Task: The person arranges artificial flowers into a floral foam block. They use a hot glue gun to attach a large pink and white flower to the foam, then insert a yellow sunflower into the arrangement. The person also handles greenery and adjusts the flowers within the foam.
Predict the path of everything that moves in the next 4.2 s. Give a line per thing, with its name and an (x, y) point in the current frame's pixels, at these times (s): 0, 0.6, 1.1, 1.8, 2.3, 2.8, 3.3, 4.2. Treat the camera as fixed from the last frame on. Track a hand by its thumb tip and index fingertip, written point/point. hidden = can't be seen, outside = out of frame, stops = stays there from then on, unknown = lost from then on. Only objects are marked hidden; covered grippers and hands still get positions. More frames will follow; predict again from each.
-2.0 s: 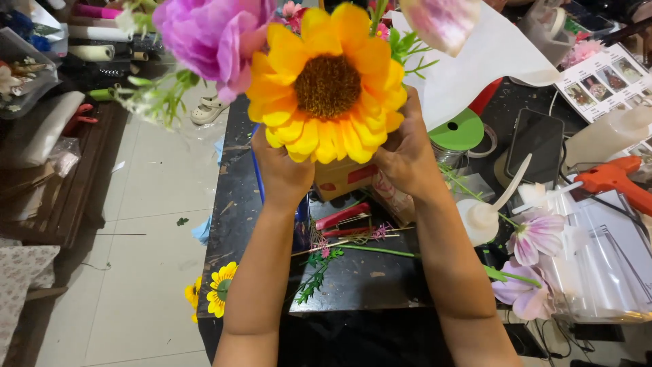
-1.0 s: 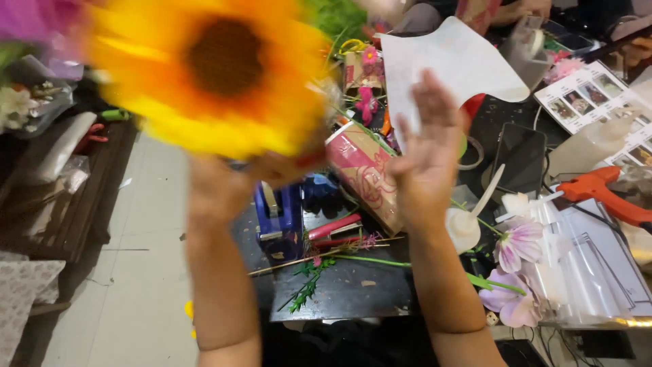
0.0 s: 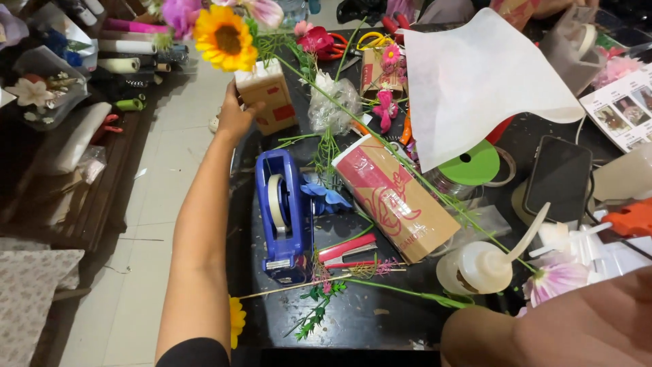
sunflower arrangement in cardboard-wrapped foam block: (263, 87) (273, 98) stops
small cardboard-wrapped foam block: (381, 71) (381, 71) (381, 71) (381, 71) (381, 71) (369, 65) (376, 44) (358, 354)
small yellow sunflower head: (235, 321) (235, 321) (229, 335) (238, 331) (265, 318) (271, 320) (256, 312) (262, 311)
left hand: (265, 102)/(241, 76) (237, 119)/(195, 78) (246, 344)/(242, 293) (227, 321)/(226, 304) (264, 317)/(273, 302) (292, 331)/(282, 317) (255, 312)/(267, 303) (264, 322)/(250, 305)

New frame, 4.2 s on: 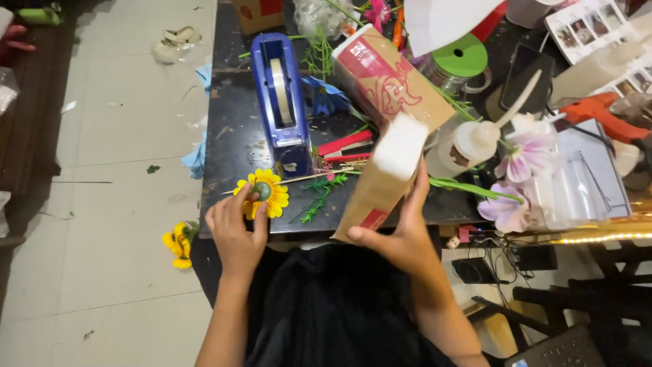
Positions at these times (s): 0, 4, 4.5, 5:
small cardboard-wrapped foam block: (382, 178) (394, 185) stops
pink and white cosmos flower with stem: (530, 156) (636, 173) (560, 249) (492, 271)
left hand: (264, 204)/(249, 186) (425, 275)/(464, 277) (381, 309)/(381, 306) (396, 289)/(406, 282)
right hand: (348, 239)/(423, 158) (621, 177)/(612, 165) (553, 254)/(535, 227) (464, 177)/(502, 176)

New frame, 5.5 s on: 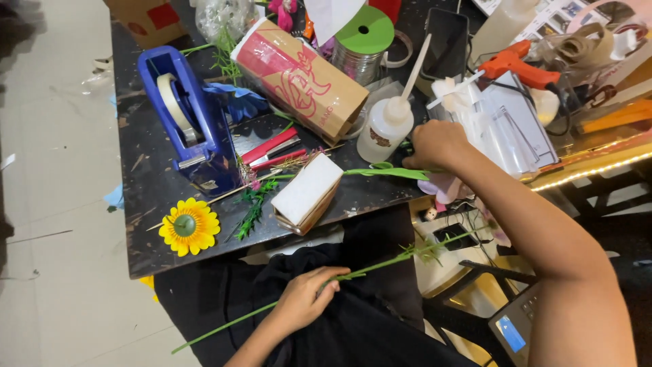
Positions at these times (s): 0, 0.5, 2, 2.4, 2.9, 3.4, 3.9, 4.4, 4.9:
pink and white cosmos flower with stem: (494, 226) (495, 221) (514, 213) (510, 212) (504, 209) (495, 208) (459, 212) (443, 207) (432, 205)
black and green cutters: (407, 148) (427, 117) (448, 302) (424, 293) (409, 286) (402, 286) (385, 298) (371, 297) (366, 296)
left hand: (335, 282)/(347, 271) (331, 277)/(345, 267) (351, 264)/(352, 259) (345, 273)/(346, 268) (346, 278)/(347, 274) (343, 280)/(344, 275) (343, 302)/(341, 288) (350, 276)/(347, 278) (347, 279)/(340, 272)
right hand: (402, 164)/(427, 152) (416, 127)/(431, 128) (445, 343)/(416, 293) (421, 323)/(401, 283) (406, 312)/(388, 288) (394, 300)/(397, 304) (380, 317)/(379, 305) (367, 315)/(368, 304) (365, 313)/(365, 306)

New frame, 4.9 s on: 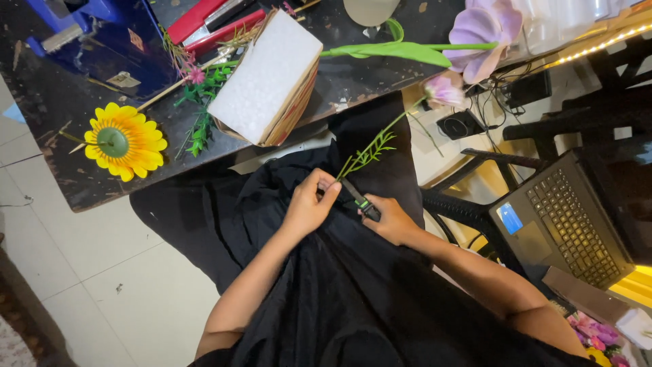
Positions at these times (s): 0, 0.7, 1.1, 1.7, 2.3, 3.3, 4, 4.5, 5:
pink and white cosmos flower with stem: (444, 90) (440, 97) (447, 116) (439, 112) (422, 135) (469, 171) (369, 174) (401, 114) outside
black and green cutters: (362, 203) (370, 212) (372, 209) (368, 210) (371, 206) (451, 203) (437, 154) (489, 71) outside
green stem offcut: hidden hidden hidden hidden hidden (310, 218) (136, 294) (98, 217) (98, 217)
left hand: (339, 188)/(332, 181) (382, 152)/(391, 147) (386, 154)/(396, 142) (385, 156)/(391, 146) (380, 163)/(385, 153) (371, 195)/(380, 156) (93, 236)/(90, 224) (129, 207)/(97, 191) (273, 113)/(222, 43)
right hand: (361, 220)/(361, 212) (373, 227)/(371, 223) (374, 224)/(373, 221) (370, 228)/(368, 215) (369, 225)/(369, 210) (425, 215)/(426, 182) (426, 172)/(413, 135) unknown

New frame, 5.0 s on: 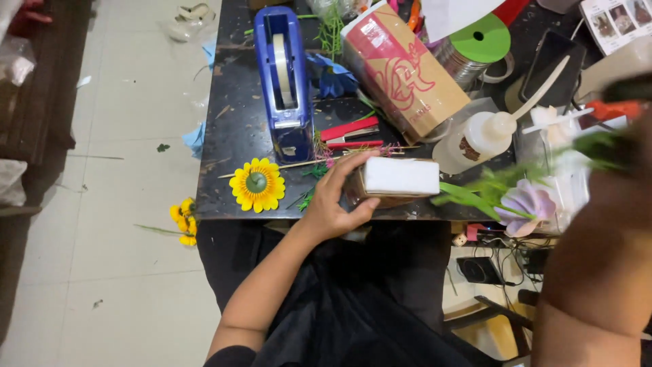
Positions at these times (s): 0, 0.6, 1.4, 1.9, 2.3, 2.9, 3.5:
small cardboard-wrapped foam block: (392, 181) (387, 177) (389, 171) (404, 165) (403, 168) (401, 172) (396, 168)
pink and white cosmos flower with stem: (530, 173) (553, 47) (647, 48) (598, 43) (478, 116) (562, 97) (565, 66)
black and green cutters: (616, 151) (483, 155) (565, 147) (637, 192) hidden hidden hidden
left hand: (378, 203)/(370, 156) (369, 198)/(357, 156) (393, 188)/(380, 148) (413, 152)/(414, 140) (403, 153)/(402, 143) (405, 158)/(408, 149) (403, 152)/(405, 147)
right hand: (630, 109)/(641, 58) (466, 120)/(469, 88) (524, 105)/(631, 73) (567, 174)/(597, 145) (562, 122)/(567, 114) (494, 155)/(518, 157) (475, 129)/(487, 113)

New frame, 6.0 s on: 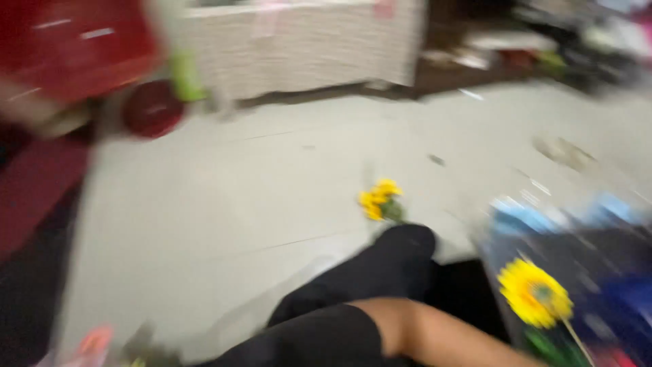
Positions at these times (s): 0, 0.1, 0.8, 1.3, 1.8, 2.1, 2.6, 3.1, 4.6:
small cardboard-wrapped foam block: hidden hidden (519, 245) (515, 245) (506, 232) (526, 232) (511, 215) stops
right hand: (636, 274)/(647, 272) (620, 260)/(632, 257) (597, 249)/(581, 243) (588, 245)/(571, 241) (626, 247)/(637, 243) (603, 262)/(616, 267) (561, 310)/(580, 314) (542, 324)/(552, 321) (521, 305)/(508, 285)

